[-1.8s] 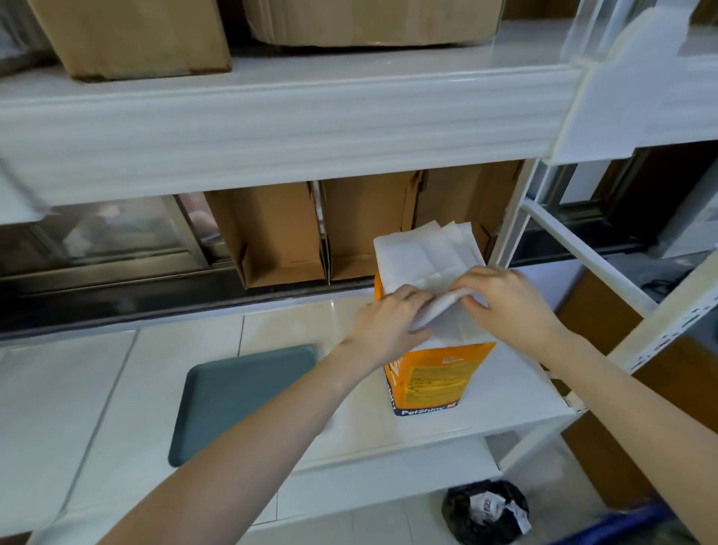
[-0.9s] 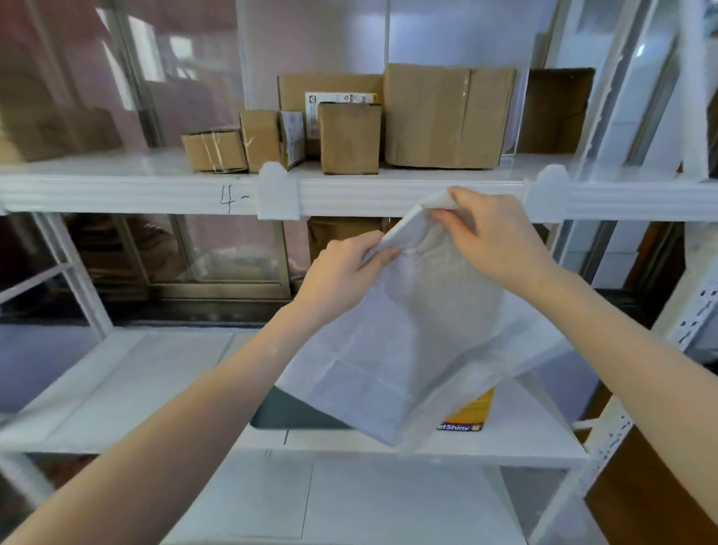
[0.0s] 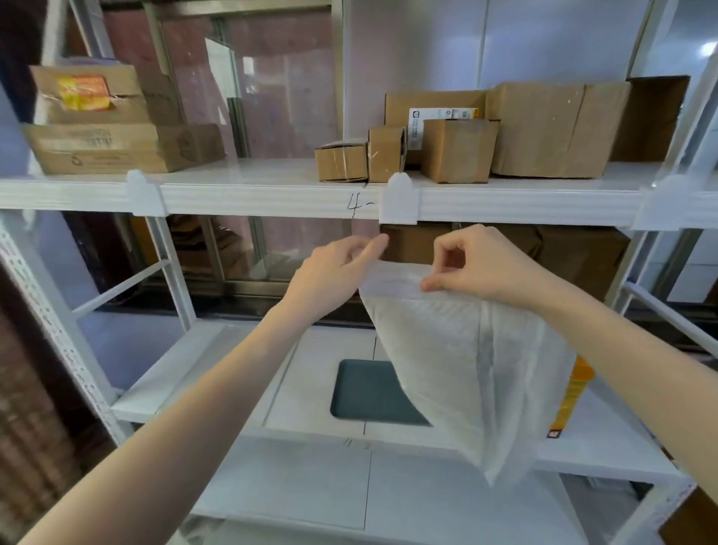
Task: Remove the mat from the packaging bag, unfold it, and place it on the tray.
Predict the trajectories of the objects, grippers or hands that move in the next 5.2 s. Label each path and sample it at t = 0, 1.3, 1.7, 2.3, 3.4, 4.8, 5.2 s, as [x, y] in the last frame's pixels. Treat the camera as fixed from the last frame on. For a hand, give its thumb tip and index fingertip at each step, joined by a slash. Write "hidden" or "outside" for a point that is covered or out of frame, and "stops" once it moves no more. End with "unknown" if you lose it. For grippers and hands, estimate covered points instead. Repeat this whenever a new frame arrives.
gray mat with white border: [471, 360] [433, 362] [419, 354] [399, 343] [441, 367] [440, 398] [436, 384]
left hand: [382, 238]/[380, 251] [424, 250]/[412, 273] unknown
right hand: [416, 285]/[435, 281] [446, 225]/[449, 225] [428, 357]/[433, 261] [422, 311]/[408, 327] [464, 328]/[449, 303] [534, 327]/[544, 308] [529, 312]/[519, 305]

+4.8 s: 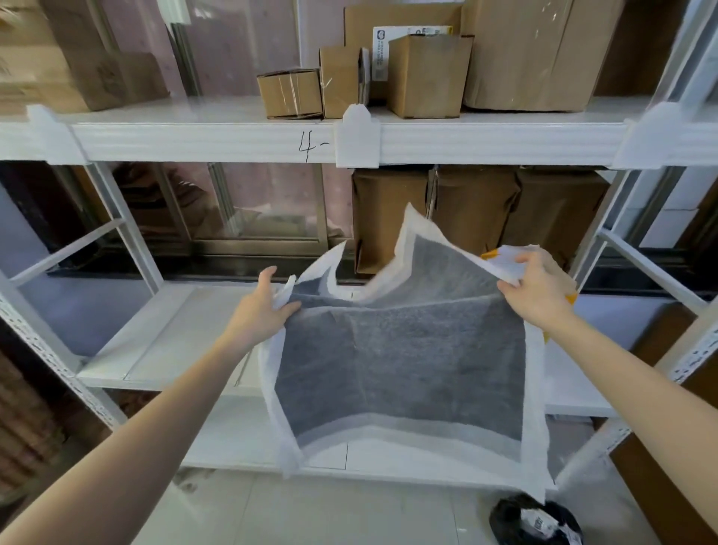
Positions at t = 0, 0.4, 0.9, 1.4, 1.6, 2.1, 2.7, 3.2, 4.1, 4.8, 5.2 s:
gray mat with white border: [404, 354] [399, 341] [388, 328] [397, 324] [376, 325] [322, 318] [393, 385] [386, 344] [429, 341] [435, 343] [393, 337]
left hand: [298, 301]/[274, 268] [301, 295]/[307, 275] [241, 268]/[259, 266] [265, 257]/[271, 269] [279, 225]/[288, 237] [355, 186]/[360, 199] [379, 234]/[373, 252] [397, 258]/[384, 265] [431, 236]/[426, 246] [360, 322]/[342, 315] [334, 307]/[332, 299]
right hand: [502, 278]/[513, 258] [497, 263]/[487, 256] [487, 263]/[481, 253] [506, 252]/[516, 259] [484, 271]/[484, 258] [375, 317]/[380, 275] [379, 267]/[390, 263] [399, 251]/[406, 221] [430, 242]/[424, 235] [481, 269]/[493, 254] [431, 302]/[428, 294]

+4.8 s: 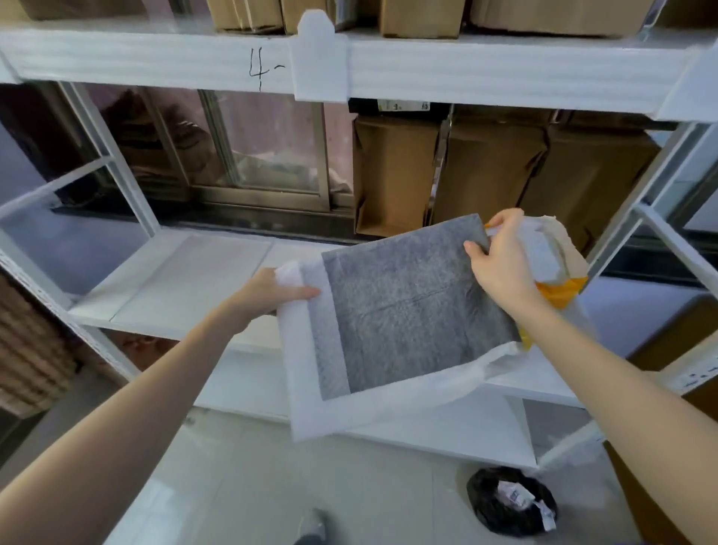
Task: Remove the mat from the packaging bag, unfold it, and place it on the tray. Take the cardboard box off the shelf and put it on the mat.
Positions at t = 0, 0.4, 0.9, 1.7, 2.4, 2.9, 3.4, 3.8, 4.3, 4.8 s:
gray mat with white border: [404, 320] [369, 305] [357, 285] [348, 303] stops
left hand: [323, 289]/[307, 279] [309, 268]/[310, 260] [321, 268]/[325, 256] [300, 294]/[304, 278] [322, 310]/[326, 298] [330, 304]/[334, 286] [335, 261]/[335, 224] [326, 205]/[327, 143] [359, 21]/outside outside
right hand: [470, 240]/[487, 223] [416, 273]/[416, 263] [392, 285]/[406, 265] [397, 316]/[393, 301] [377, 316]/[378, 302] [362, 305]/[367, 278] [359, 254]/[364, 207] [372, 200]/[372, 114] [418, 26]/outside outside

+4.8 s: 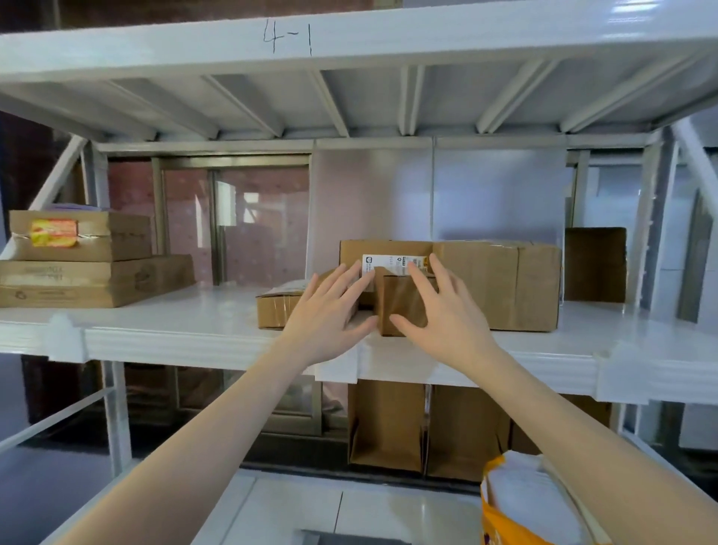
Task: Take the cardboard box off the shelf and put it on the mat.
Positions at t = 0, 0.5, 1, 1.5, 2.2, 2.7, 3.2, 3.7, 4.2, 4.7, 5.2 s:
small plain cardboard box: [404, 303] [395, 305] [430, 294] [468, 346] [439, 298] [422, 345] [383, 533] outside outside outside outside
left hand: [380, 311]/[374, 263] [374, 309]/[372, 264] [395, 340]/[393, 253] [450, 394]/[440, 284] [429, 334]/[396, 297] [392, 336]/[390, 343] [364, 465]/[371, 490] [358, 508]/[362, 528] [316, 513]/[309, 477] outside/[319, 511] outside/[317, 518]
right hand: [390, 312]/[411, 256] [377, 296]/[400, 269] [432, 285]/[447, 255] [474, 344]/[479, 282] [552, 304]/[511, 267] [523, 325]/[482, 291] [461, 535]/[398, 419] outside/[343, 501] outside/[356, 500] outside/[347, 515] outside/[345, 533]

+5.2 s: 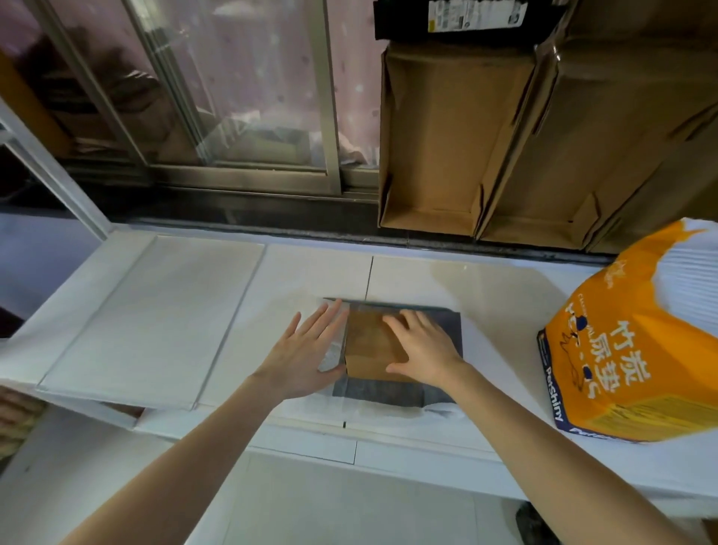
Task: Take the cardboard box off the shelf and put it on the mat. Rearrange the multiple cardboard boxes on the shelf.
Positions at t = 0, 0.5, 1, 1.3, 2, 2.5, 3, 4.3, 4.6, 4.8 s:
left hand: [349, 361]/[346, 302] [350, 363]/[350, 302] [369, 381]/[365, 290] [379, 446]/[368, 260] unknown
right hand: [384, 365]/[384, 312] [382, 367]/[386, 301] [424, 384]/[429, 277] [528, 507]/[546, 243] unknown

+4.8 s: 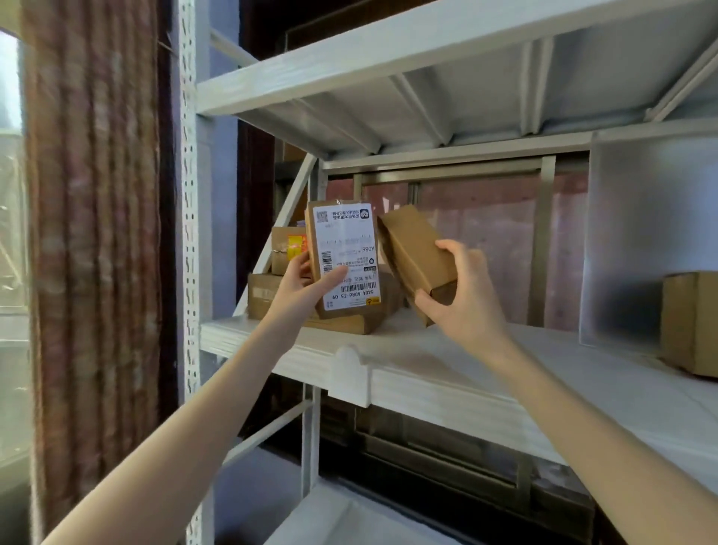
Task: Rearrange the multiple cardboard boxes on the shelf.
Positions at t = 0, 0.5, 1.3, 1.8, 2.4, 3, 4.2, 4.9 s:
small flat box with shipping label: [346, 258] [263, 291] [261, 287] [254, 287] [250, 285] [250, 285] hidden hidden
small taped cardboard box: [417, 261] [332, 270] [311, 294] [294, 291] [300, 293] stops
left hand: [351, 268]/[323, 251] [254, 298]/[250, 282] [279, 304]/[228, 259] [263, 314]/[230, 266] [303, 286]/[267, 230] [617, 306]/[591, 220] outside outside
right hand: [414, 289]/[436, 237] [331, 287]/[351, 247] [299, 319]/[335, 289] [284, 320]/[329, 273] [318, 294]/[358, 236] [647, 291]/[698, 210] outside outside

